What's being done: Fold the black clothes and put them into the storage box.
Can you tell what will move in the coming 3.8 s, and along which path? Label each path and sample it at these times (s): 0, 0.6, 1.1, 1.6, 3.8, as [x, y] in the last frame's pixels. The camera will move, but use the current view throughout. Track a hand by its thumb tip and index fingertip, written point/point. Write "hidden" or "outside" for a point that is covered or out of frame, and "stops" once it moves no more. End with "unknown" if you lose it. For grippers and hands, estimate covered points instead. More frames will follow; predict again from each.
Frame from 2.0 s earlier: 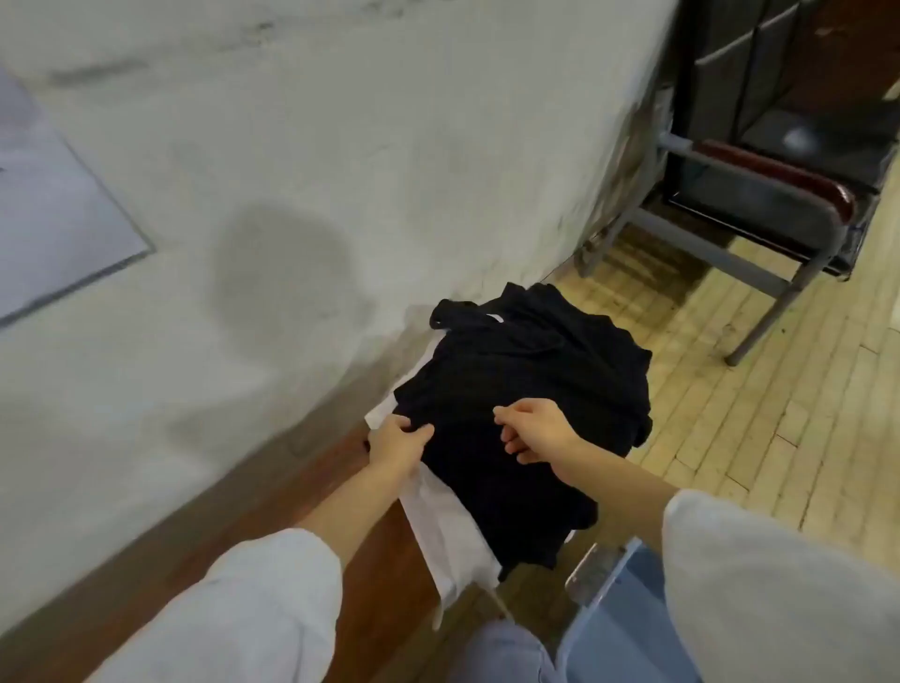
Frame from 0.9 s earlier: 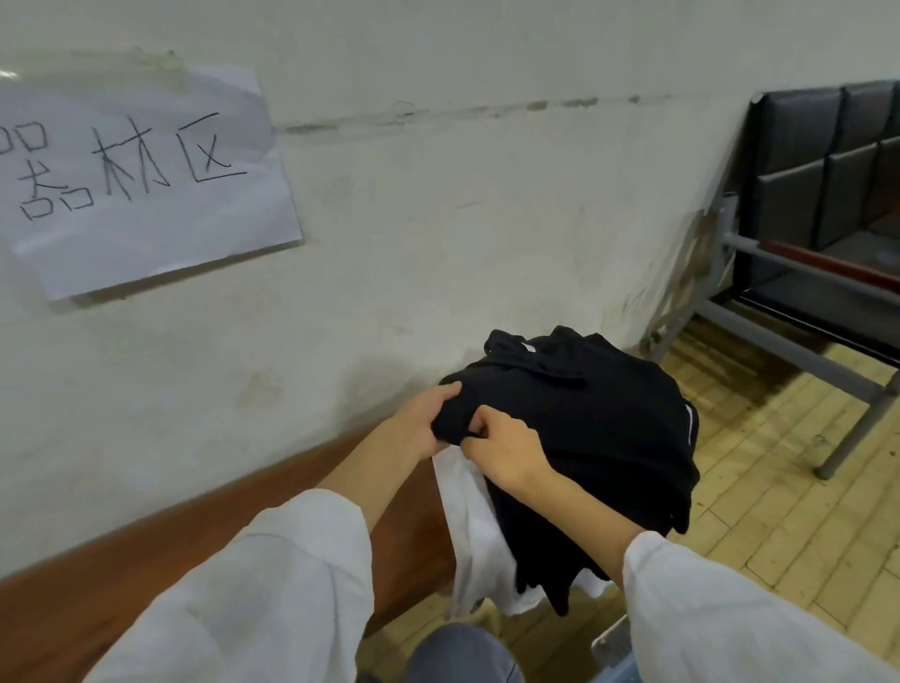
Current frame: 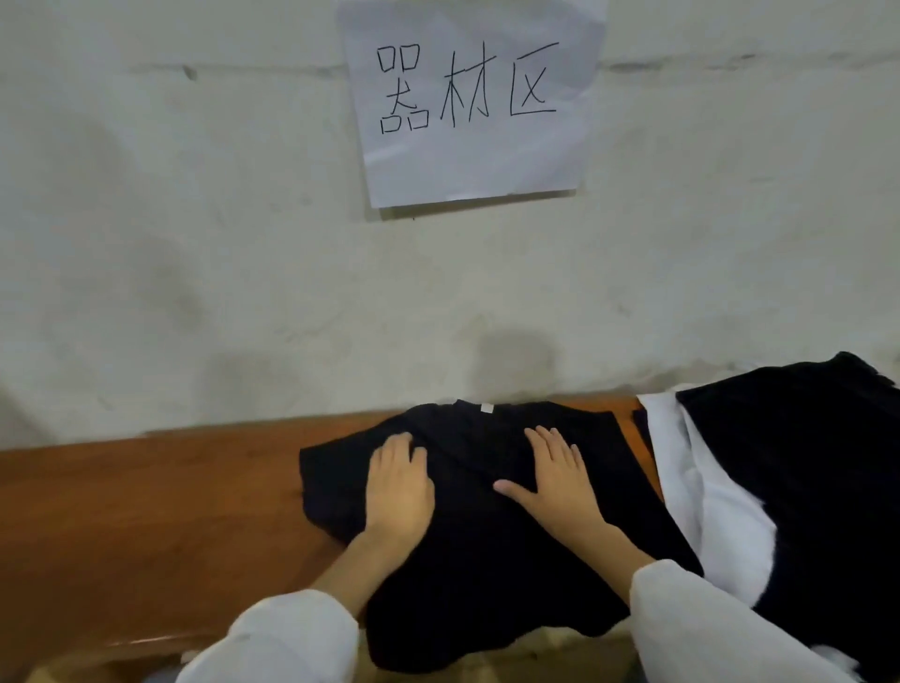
black sleeveless shirt: [485, 535] [453, 510] [430, 530] [444, 536] [449, 530]
left hand: [417, 479]/[417, 451] [384, 409]/[375, 382] [378, 477]/[375, 442] [365, 507]/[337, 468] outside/[352, 656]
right hand: [494, 468]/[528, 428] [480, 434]/[511, 407] [462, 506]/[494, 463] [515, 460]/[554, 428] [572, 624]/[574, 618]

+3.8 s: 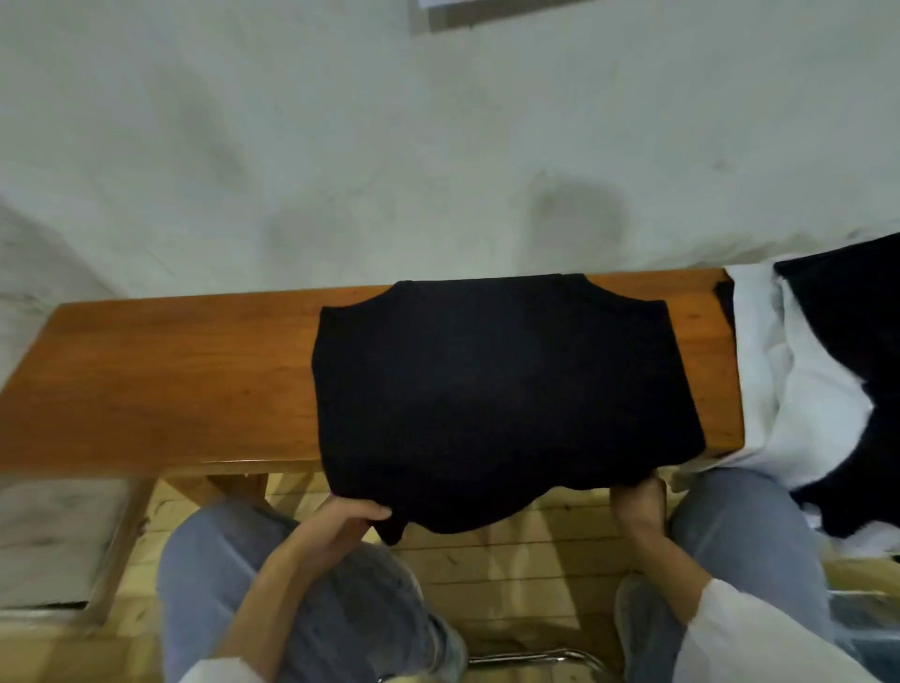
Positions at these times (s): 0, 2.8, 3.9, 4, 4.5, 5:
black sleeveless shirt: [499, 394] [493, 400] [491, 394] [496, 392] [488, 379] [484, 375]
left hand: [401, 519]/[408, 491] [371, 503]/[360, 509] [228, 348]/[231, 341] [218, 334]/[221, 326] [285, 300]/[280, 310] [300, 355]/[293, 368]
right hand: [614, 484]/[618, 480] [605, 507]/[608, 508] [746, 332]/[737, 330] [766, 328]/[760, 324] [683, 295]/[688, 303] [605, 381]/[616, 356]

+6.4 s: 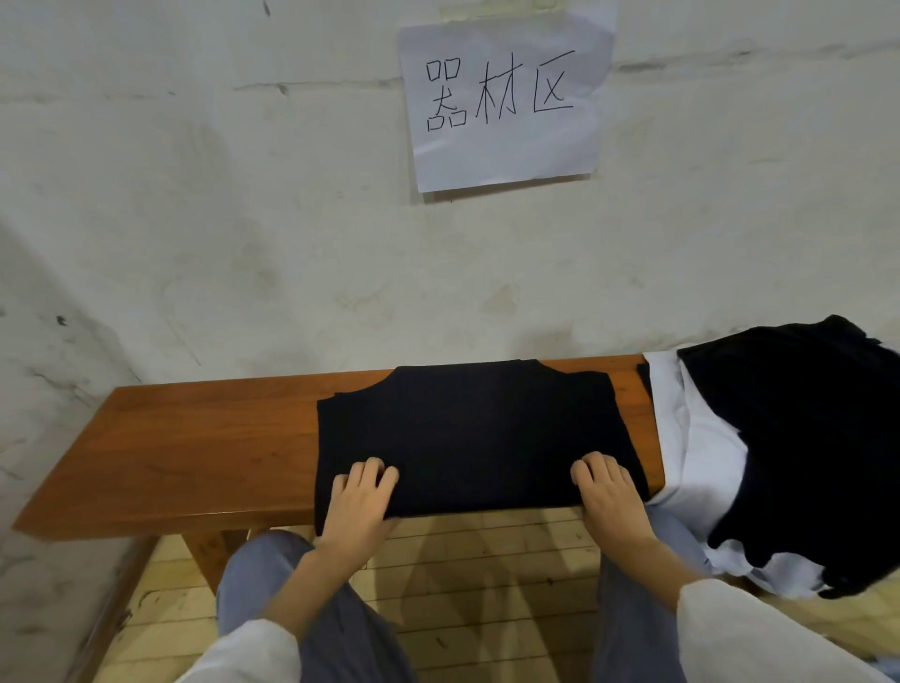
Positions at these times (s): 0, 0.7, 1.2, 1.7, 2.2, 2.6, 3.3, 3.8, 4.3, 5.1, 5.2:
black sleeveless shirt: [475, 439] [473, 447] [484, 503] [477, 439] [475, 441] [484, 449] [473, 441] [474, 447] [477, 458] [475, 323] [478, 314]
left hand: [390, 546]/[387, 497] [329, 477]/[347, 481] [297, 462]/[314, 482] [322, 386]/[335, 383] [444, 413]/[437, 415] [455, 434]/[442, 408] [463, 431]/[447, 404] [474, 464]/[462, 418] [459, 507]/[462, 443] [408, 276]/[436, 287] [412, 284]/[444, 280]
right hand: [596, 525]/[576, 482] [619, 440]/[600, 450] [674, 460]/[650, 469] [623, 345]/[608, 352] [505, 401]/[528, 380] [495, 402]/[508, 368] [479, 430]/[485, 391] [496, 466]/[505, 417] [505, 505]/[510, 448] [541, 279]/[509, 272] [538, 293]/[504, 281]

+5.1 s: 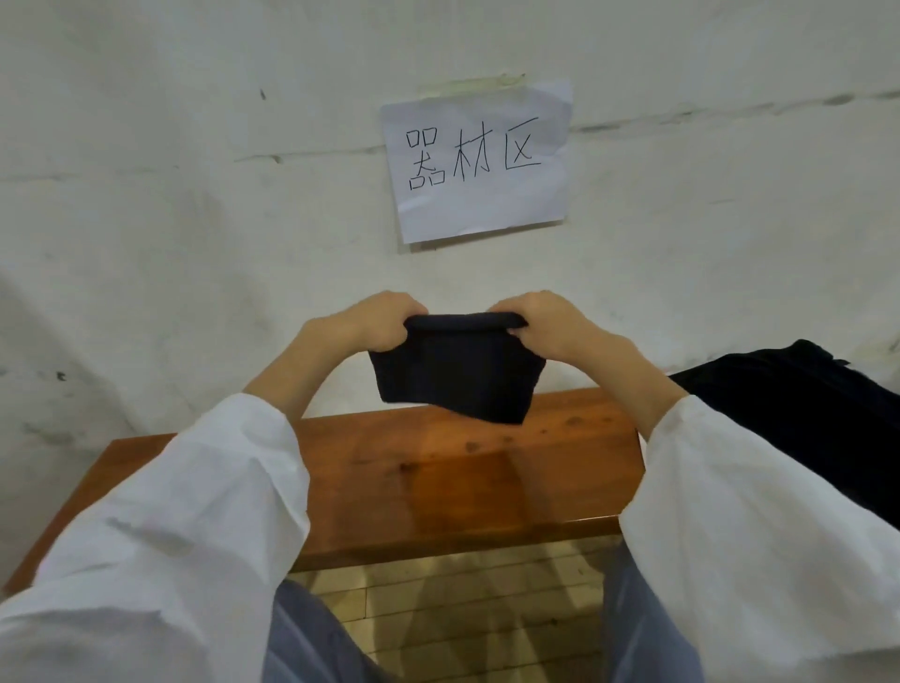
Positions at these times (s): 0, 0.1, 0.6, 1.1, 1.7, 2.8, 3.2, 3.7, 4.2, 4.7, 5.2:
black sleeveless shirt: [458, 365] [462, 356] [463, 477] [467, 486] [461, 482] [465, 485] [474, 483] outside outside outside outside
left hand: [394, 324]/[421, 333] [398, 331]/[428, 325] [455, 566]/[445, 523] [401, 434]/[396, 431] [405, 427]/[398, 408] [410, 505]/[402, 512] [428, 494]/[433, 463] [756, 582]/[792, 572] outside outside outside
right hand: [518, 321]/[489, 316] [516, 334]/[484, 324] [520, 553]/[490, 503] [498, 414]/[505, 409] [479, 406]/[489, 388] [517, 486]/[557, 483] [543, 476]/[545, 465] outside outside outside outside

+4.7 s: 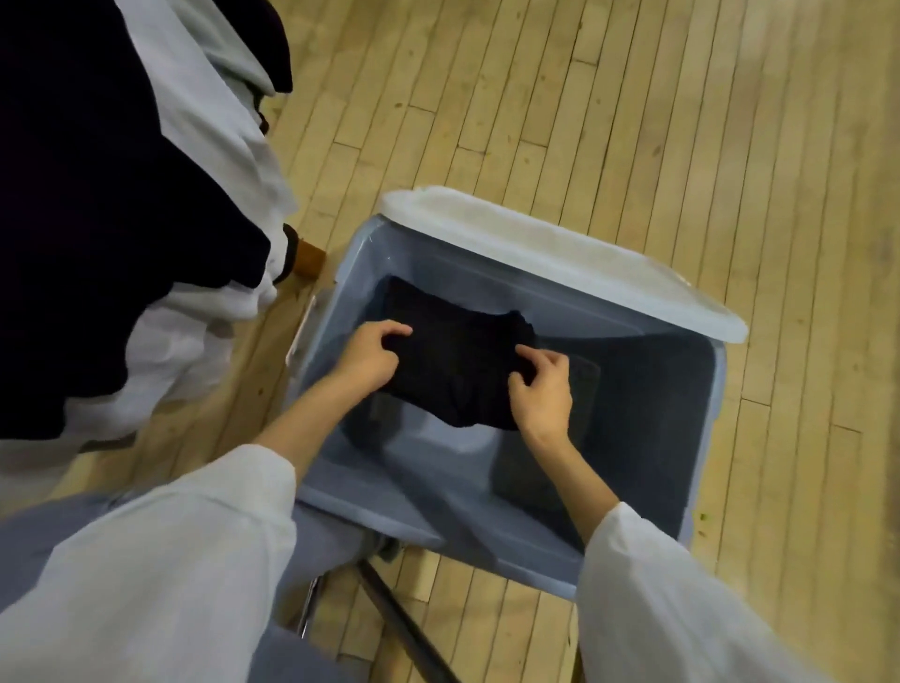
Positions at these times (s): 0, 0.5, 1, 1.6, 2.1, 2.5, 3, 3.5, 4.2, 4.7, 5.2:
black sleeveless shirt: [457, 355] [438, 351] [435, 352] [419, 360] [419, 360] hidden hidden hidden hidden hidden hidden
black sleeveless shirt: [91, 225] [91, 225] [91, 225] [91, 225] [91, 225] [164, 163] [159, 164] [57, 256] [13, 552] [34, 557] [7, 565]
left hand: [378, 360]/[406, 331] [382, 398]/[386, 388] [393, 380]/[393, 361] [380, 354]/[397, 325] outside outside outside unknown
right hand: [519, 369]/[522, 344] [440, 404]/[451, 369] [407, 394]/[448, 345] [395, 339]/[398, 352] outside outside outside outside outside outside outside

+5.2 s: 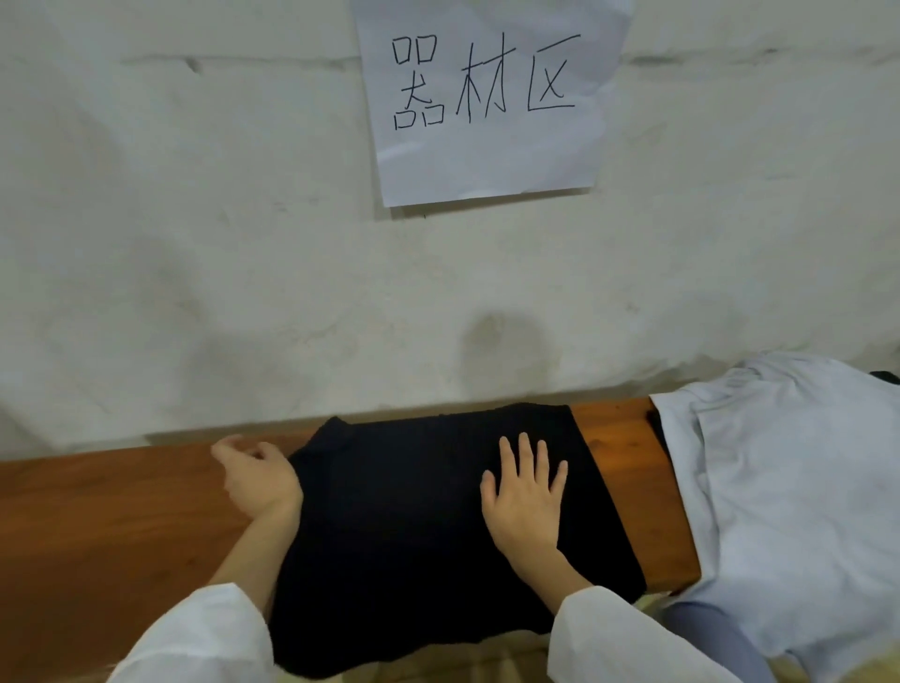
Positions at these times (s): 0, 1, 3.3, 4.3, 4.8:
left hand: [263, 448]/[247, 442] [371, 508]/[337, 470] [337, 675]/[335, 681] [243, 569]/[245, 533] [241, 520]/[242, 546]
right hand: [489, 467]/[506, 433] [499, 521]/[527, 463] [583, 632]/[576, 630] [629, 501]/[615, 496] [622, 483]/[623, 497]

